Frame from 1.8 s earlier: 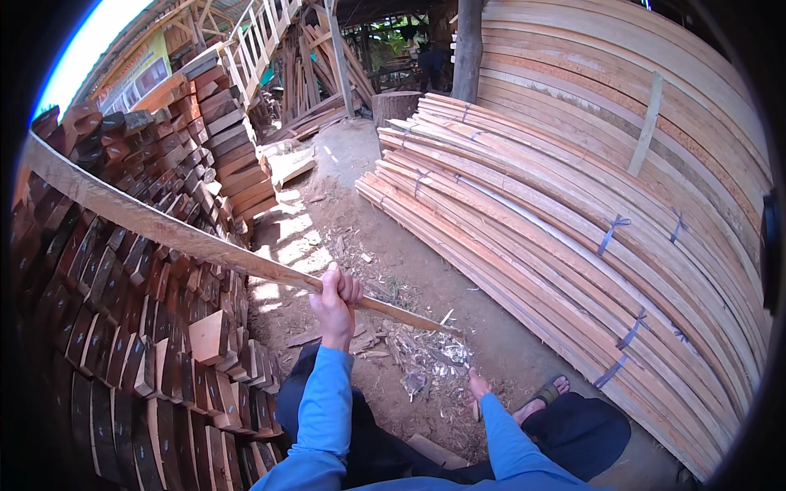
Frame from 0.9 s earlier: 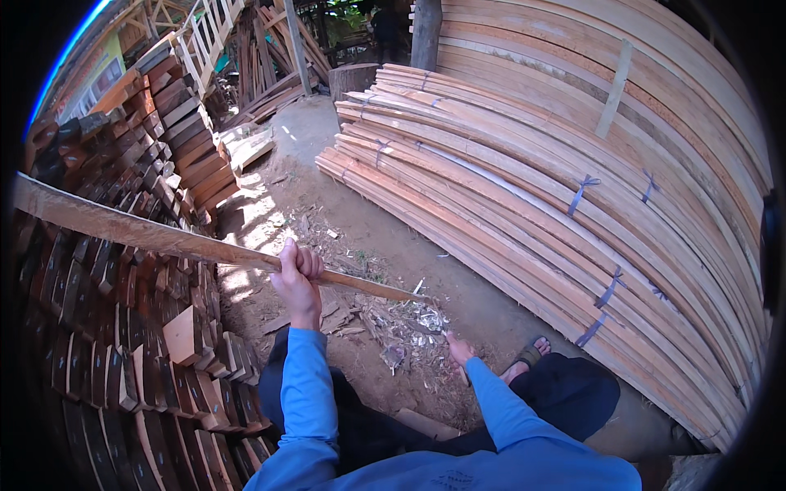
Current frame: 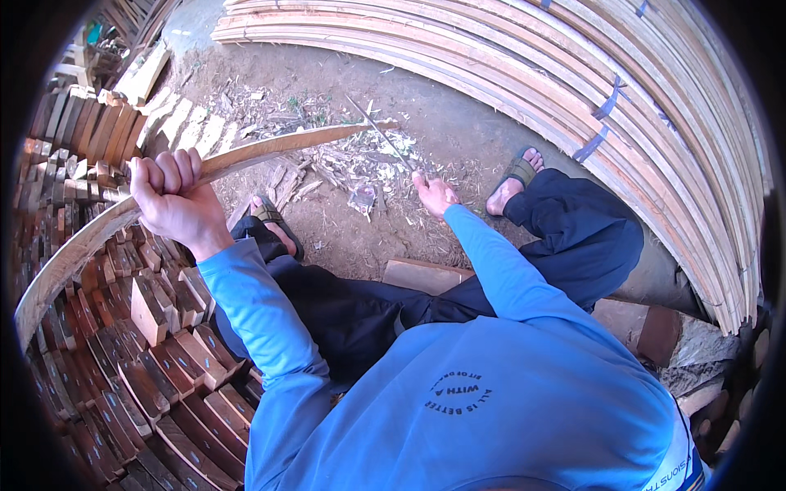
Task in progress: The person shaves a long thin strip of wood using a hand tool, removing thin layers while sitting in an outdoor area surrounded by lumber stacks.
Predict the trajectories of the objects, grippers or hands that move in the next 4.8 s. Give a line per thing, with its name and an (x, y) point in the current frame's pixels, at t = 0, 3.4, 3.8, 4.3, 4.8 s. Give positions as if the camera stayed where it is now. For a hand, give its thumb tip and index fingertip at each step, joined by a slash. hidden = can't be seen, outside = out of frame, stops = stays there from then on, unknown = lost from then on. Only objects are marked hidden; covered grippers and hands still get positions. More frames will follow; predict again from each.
machete with wooden handle: (389, 144) (410, 148) (412, 158) (390, 146) (359, 148)
left hand: (136, 159)/(158, 194) (136, 159)/(154, 198) (130, 166)/(152, 203) (130, 166)/(153, 207) (131, 173)/(155, 213)
right hand: (416, 175)/(428, 198) (431, 182)/(441, 179) (430, 203)/(436, 201) (397, 183)/(412, 191) (378, 192)/(390, 203)

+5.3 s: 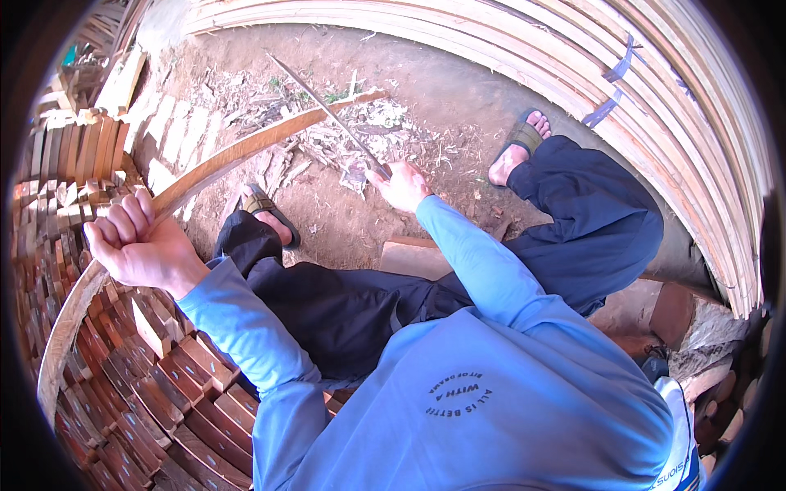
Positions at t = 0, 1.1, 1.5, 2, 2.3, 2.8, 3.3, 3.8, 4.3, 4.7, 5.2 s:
machete with wooden handle: (339, 124) (318, 135) (334, 134) (327, 137) (336, 128) (305, 135) (340, 106) (334, 134) (348, 131) (338, 133) (378, 141)
left hand: (90, 223)/(119, 251) (88, 222)/(118, 249) (87, 222)/(120, 251) (88, 225)/(120, 252) (88, 227)/(122, 254) (88, 222)/(120, 251) (87, 219)/(122, 250) (81, 229)/(123, 255) (84, 229)/(126, 259) (86, 232)/(127, 260) (88, 236)/(130, 264)
right hand: (370, 174)/(386, 181) (355, 185)/(368, 187) (372, 181)/(385, 188) (370, 188)/(383, 191) (373, 181)/(390, 187) (356, 191)/(373, 192) (372, 181)/(391, 191) (376, 188)/(390, 195) (376, 187)/(394, 197) (382, 185)/(396, 193) (386, 181)/(403, 194)

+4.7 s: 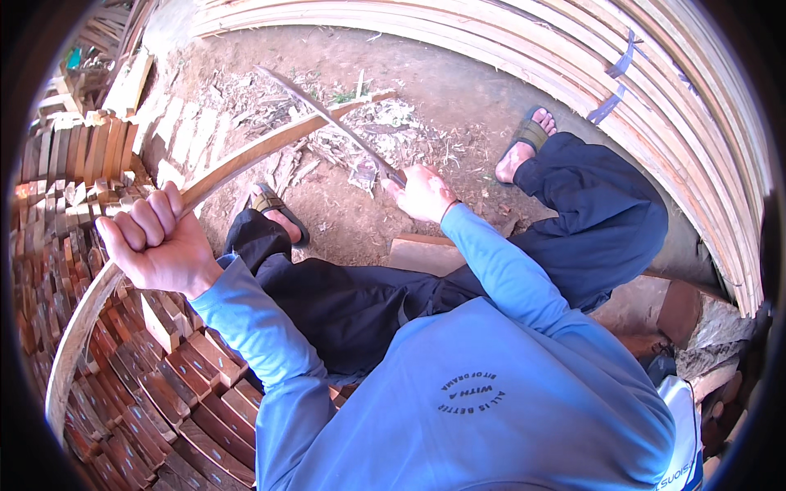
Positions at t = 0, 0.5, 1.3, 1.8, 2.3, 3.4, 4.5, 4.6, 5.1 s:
machete with wooden handle: (345, 131) (384, 139) (340, 125) (379, 128) (334, 133) (369, 119) (347, 122) (384, 117) (389, 118)
right hand: (389, 181)/(404, 189) (393, 177)/(411, 190) (382, 158)/(407, 191) (407, 149)/(432, 184) (389, 163)/(421, 193) (404, 146)/(430, 180) (396, 156)/(421, 184) (408, 147)/(431, 179) (410, 144)/(430, 176)

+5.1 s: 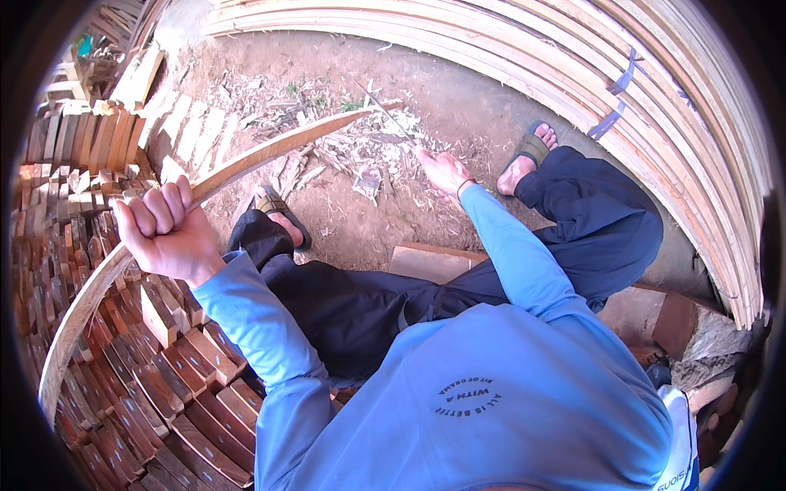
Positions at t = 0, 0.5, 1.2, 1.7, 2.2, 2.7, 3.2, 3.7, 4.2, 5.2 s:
long thin wooden strip: (217, 178) (215, 179) (269, 153) (234, 171) (207, 180) (208, 176) (212, 173) (220, 173) (210, 187) (213, 185)
machete with wooden handle: (397, 125) (401, 123) (384, 131) (383, 130) (353, 130) (401, 125) (421, 147) (421, 125) (401, 144) (396, 155)
left hand: (113, 209)/(148, 239) (113, 210)/(148, 241) (103, 205)/(137, 233) (106, 206)/(128, 236) (113, 210)/(145, 240) (109, 200)/(141, 230) (106, 202)/(136, 236) (109, 202)/(146, 235) (111, 218)/(155, 240) (110, 207)/(148, 237)
right hand: (416, 152)/(434, 184) (423, 151)/(438, 182) (395, 167)/(406, 193) (395, 165)/(406, 193) (394, 172)/(412, 196) (416, 156)/(425, 186) (428, 157)/(434, 184) (449, 158)/(457, 158) (405, 178)/(420, 188) (398, 185)/(415, 198)

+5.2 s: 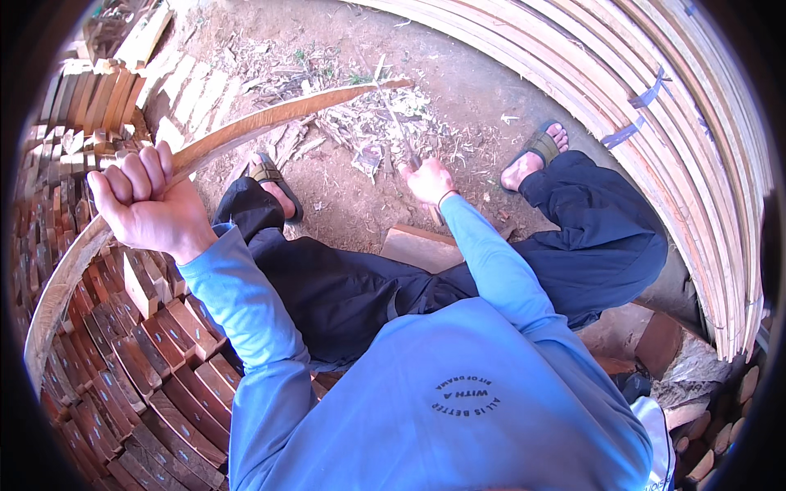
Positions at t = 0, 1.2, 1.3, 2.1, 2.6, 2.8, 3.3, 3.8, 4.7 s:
long thin wooden strip: (203, 151) (201, 148) (204, 149) (209, 142) (211, 142) (210, 143) (221, 137) (213, 139) (206, 158)
machete with wooden handle: (403, 135) (392, 110) (394, 112) (426, 118) (425, 120) (423, 118) (411, 108) (382, 96) (375, 98)
left hand: (89, 174)/(128, 207) (93, 175)/(127, 209) (92, 177)/(128, 209) (92, 169)/(128, 203) (92, 174)/(127, 207) (92, 173)/(128, 205) (96, 179)/(131, 218) (79, 201)/(126, 199) (105, 196)/(123, 205)
right hand: (402, 167)/(418, 182) (403, 155)/(418, 167) (403, 154)/(418, 167) (433, 157)/(445, 166) (429, 159)/(439, 170) (426, 155)/(439, 169) (423, 132)/(432, 161) (408, 138)/(416, 154) (410, 142)/(416, 169)

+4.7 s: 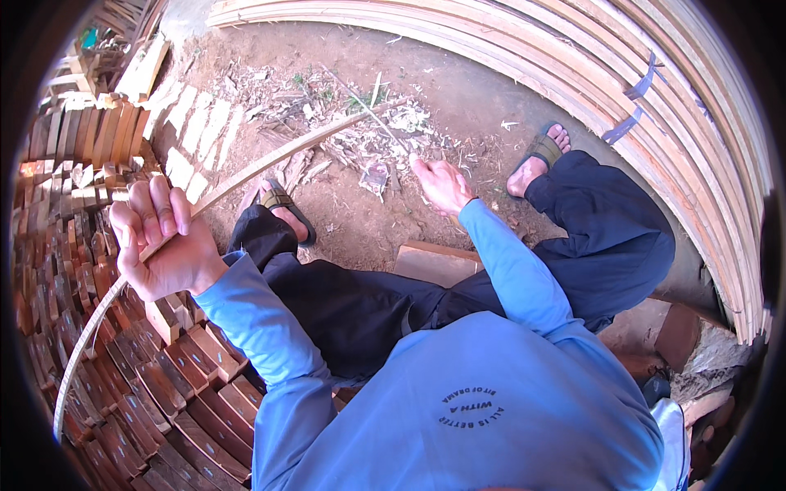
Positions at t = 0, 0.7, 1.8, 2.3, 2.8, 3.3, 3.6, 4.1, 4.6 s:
long thin wooden strip: (215, 196) (228, 179) (238, 175) (241, 187) (251, 188) (244, 183) (255, 172) (233, 180) (230, 177)
machete with wooden handle: (376, 119) (406, 116) (403, 113) (410, 114) (420, 117) (405, 116) (420, 110) (376, 115) (356, 116)
left hand: (124, 237)/(141, 243) (137, 218)/(146, 227) (111, 221)/(156, 231) (132, 217)/(169, 254) (143, 232)/(180, 266) (128, 226)/(160, 262) (129, 218)/(161, 257) (119, 223)/(151, 256) (121, 215)/(154, 247)
right hand: (413, 161)/(421, 186) (428, 149)/(439, 175) (432, 148)/(445, 162) (439, 141)/(457, 152) (450, 141)/(449, 170) (430, 148)/(447, 156) (438, 137)/(458, 150) (424, 154)/(433, 169) (413, 154)/(423, 168)

